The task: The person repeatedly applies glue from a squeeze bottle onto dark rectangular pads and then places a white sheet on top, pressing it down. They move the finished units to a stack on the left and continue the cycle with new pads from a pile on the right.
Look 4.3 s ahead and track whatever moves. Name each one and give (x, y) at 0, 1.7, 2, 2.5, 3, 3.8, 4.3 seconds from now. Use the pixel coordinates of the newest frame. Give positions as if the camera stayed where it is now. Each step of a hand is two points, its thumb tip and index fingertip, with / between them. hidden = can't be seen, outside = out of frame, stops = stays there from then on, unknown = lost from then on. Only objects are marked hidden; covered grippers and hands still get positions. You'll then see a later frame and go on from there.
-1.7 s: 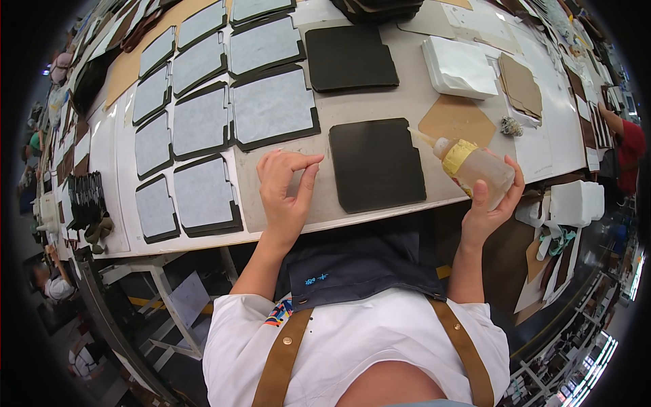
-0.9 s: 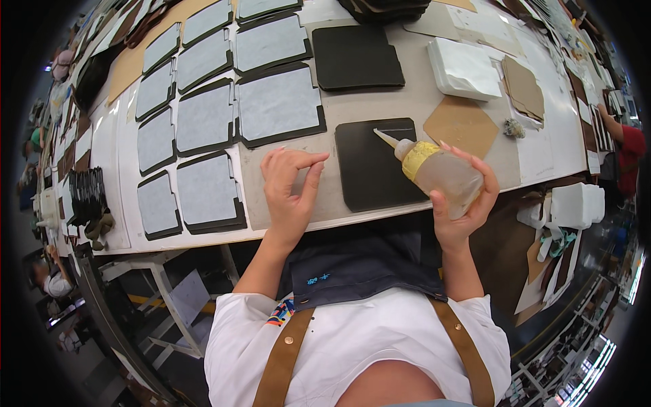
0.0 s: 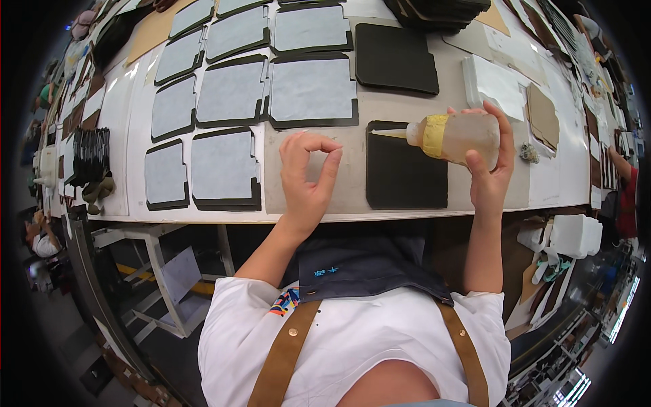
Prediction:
glue squeeze bottle with yellow band: (455, 137) (512, 139) (514, 147) (517, 167) (518, 183) (516, 199) (506, 249)
right hand: (466, 151)/(485, 103) (535, 150)/(529, 115) (534, 162)/(527, 118) (533, 187)/(537, 136) (530, 209)/(536, 150) (534, 221)/(528, 167) (496, 269)/(521, 246)

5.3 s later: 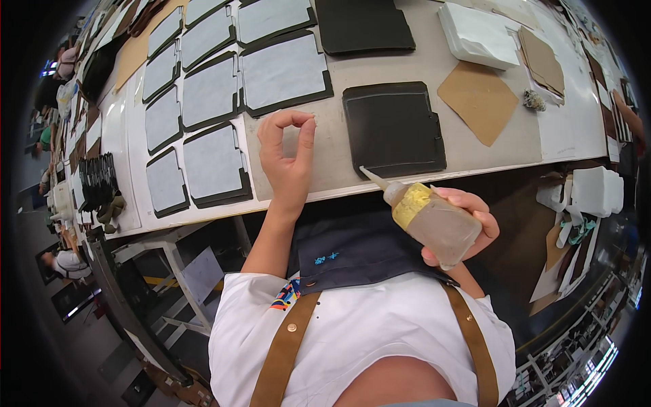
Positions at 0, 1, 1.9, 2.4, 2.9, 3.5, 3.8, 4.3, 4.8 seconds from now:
glue squeeze bottle with yellow band: (432, 222) (531, 145) stops
thin white sheet: hidden (481, 28) (606, 88) (457, 90) (413, 125) (397, 132) (394, 130) stops
left hand: (312, 124)/(307, 121) (379, 116)/(381, 111) (461, 64)/(463, 45) (441, 49)/(464, 55) (377, 84)/(402, 83) (363, 147)/(366, 122) (359, 144)/(361, 121) (359, 144)/(358, 121) (357, 145)/(355, 122)
right hand: (410, 259)/(481, 214) (484, 52)/(486, 42) (622, 121)/(614, 113) (409, 149)/(427, 130) (444, 120)/(442, 112) (429, 120)/(436, 120) (422, 118)/(431, 117) (423, 120)/(431, 103) (424, 121)/(427, 111)

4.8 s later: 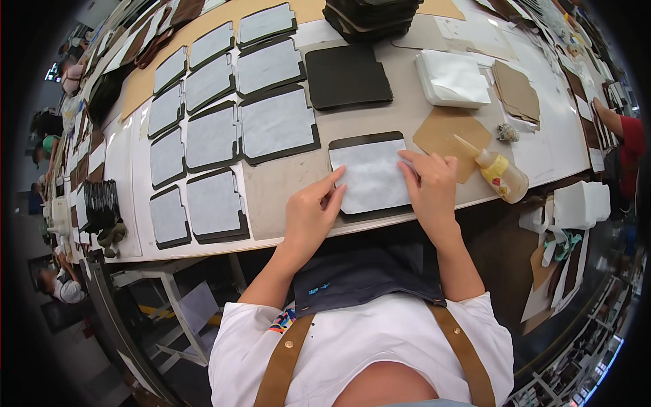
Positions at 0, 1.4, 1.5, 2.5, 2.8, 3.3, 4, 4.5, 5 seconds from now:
dark notched rectangular pad: (371, 175) (371, 175) (371, 175) (371, 175) (371, 175) (371, 176) (351, 196) (159, 135) (171, 155)
thin white sheet: (371, 176) (373, 177) (372, 176) (372, 176) (372, 176) (371, 177) (352, 194) (159, 135) (171, 155)
left hand: (343, 191)/(341, 169) (337, 198)/(337, 175) (333, 194)/(333, 170) (365, 257)/(375, 205) (348, 250)/(352, 208) (336, 229)/(340, 209) (328, 189)/(327, 185) (137, 141)/(144, 139) (148, 155)/(144, 156)
right hand: (402, 166)/(404, 157) (408, 166)/(414, 147) (414, 162)/(424, 137) (390, 246)/(391, 196) (411, 230)/(411, 211) (396, 213)/(402, 205) (388, 227)/(387, 222) (423, 180)/(423, 171) (441, 180)/(441, 170)

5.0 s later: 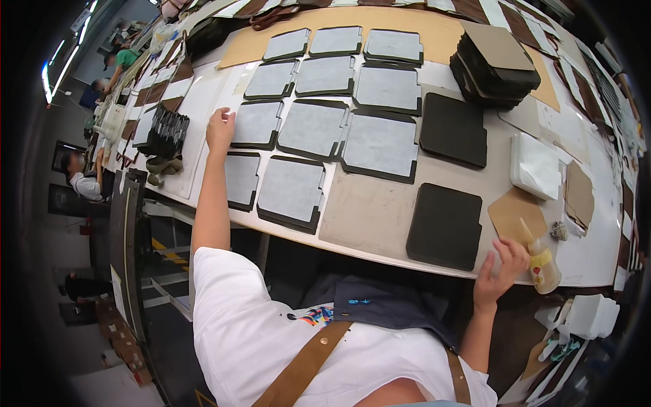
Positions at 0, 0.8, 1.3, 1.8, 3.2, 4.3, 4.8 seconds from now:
glue squeeze bottle with yellow band: (543, 268) (563, 272) (535, 256) (520, 253) (498, 250) (489, 204) (484, 207)
left hand: (233, 113)/(227, 111) (414, 228)/(431, 210) (418, 279)/(440, 256) (422, 280)/(439, 263) (421, 278)/(435, 268) (417, 282)/(426, 277) (410, 296)/(411, 284)
right hand: (494, 251)/(499, 242) (561, 288)/(571, 279) (537, 274)/(560, 254) (513, 261)/(551, 253) (480, 261)/(529, 248) (498, 217)/(523, 176) (494, 222)/(512, 174)

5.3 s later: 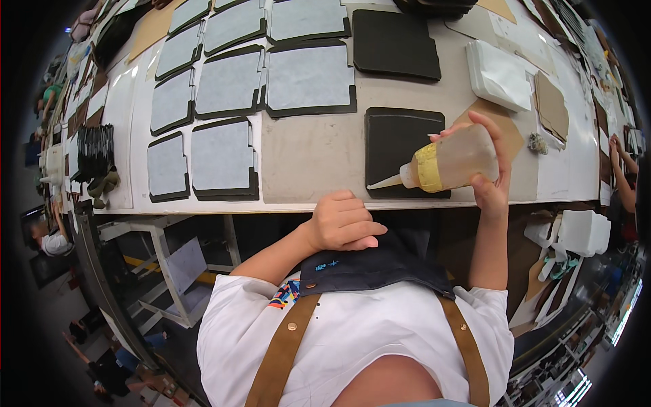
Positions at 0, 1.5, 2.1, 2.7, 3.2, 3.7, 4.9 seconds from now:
glue squeeze bottle with yellow band: (452, 162) (520, 143) (523, 159) (520, 165) (523, 194) (500, 246) (488, 217)
left hand: (382, 243)/(379, 229) (382, 240)/(377, 226) (382, 238)/(377, 226) (379, 239)/(375, 225) (380, 238)/(377, 226) (377, 235)/(375, 225) (368, 241)/(367, 230)
right hand: (479, 178)/(469, 107) (528, 157)/(536, 113) (531, 176)/(541, 126) (529, 184)/(535, 129) (534, 216)/(539, 161) (486, 276)/(522, 240) (503, 259)/(510, 196)

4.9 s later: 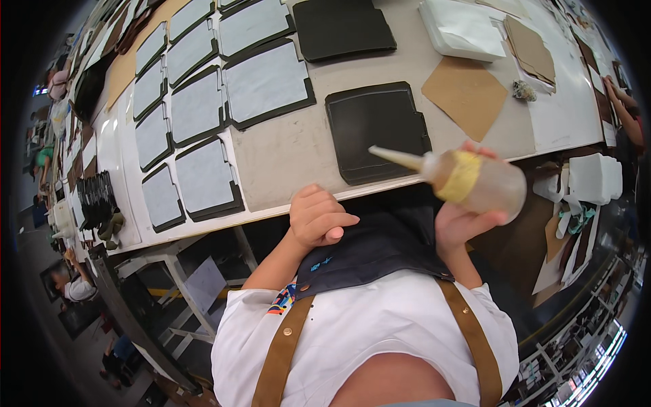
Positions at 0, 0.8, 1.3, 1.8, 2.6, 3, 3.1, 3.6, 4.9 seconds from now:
glue squeeze bottle with yellow band: (475, 182) (524, 131) stops
thin white sheet: hidden (461, 21) (588, 64) (360, 155) (379, 130) stops
left hand: (351, 230)/(353, 219) (354, 215)/(354, 211) (356, 206)/(373, 183) (311, 157)/(339, 141) (348, 148)/(343, 118) (351, 146)/(344, 124) (350, 145)/(343, 123) (350, 147)/(343, 123) (341, 147)/(333, 125)
right hand: (504, 225)/(502, 154) (460, 40)/(463, 25) (597, 96)/(596, 92) (417, 163)/(439, 120) (411, 114)/(420, 117) (409, 113)/(418, 116) (409, 112)/(418, 115) (411, 114)/(414, 99) (407, 120)/(413, 102)

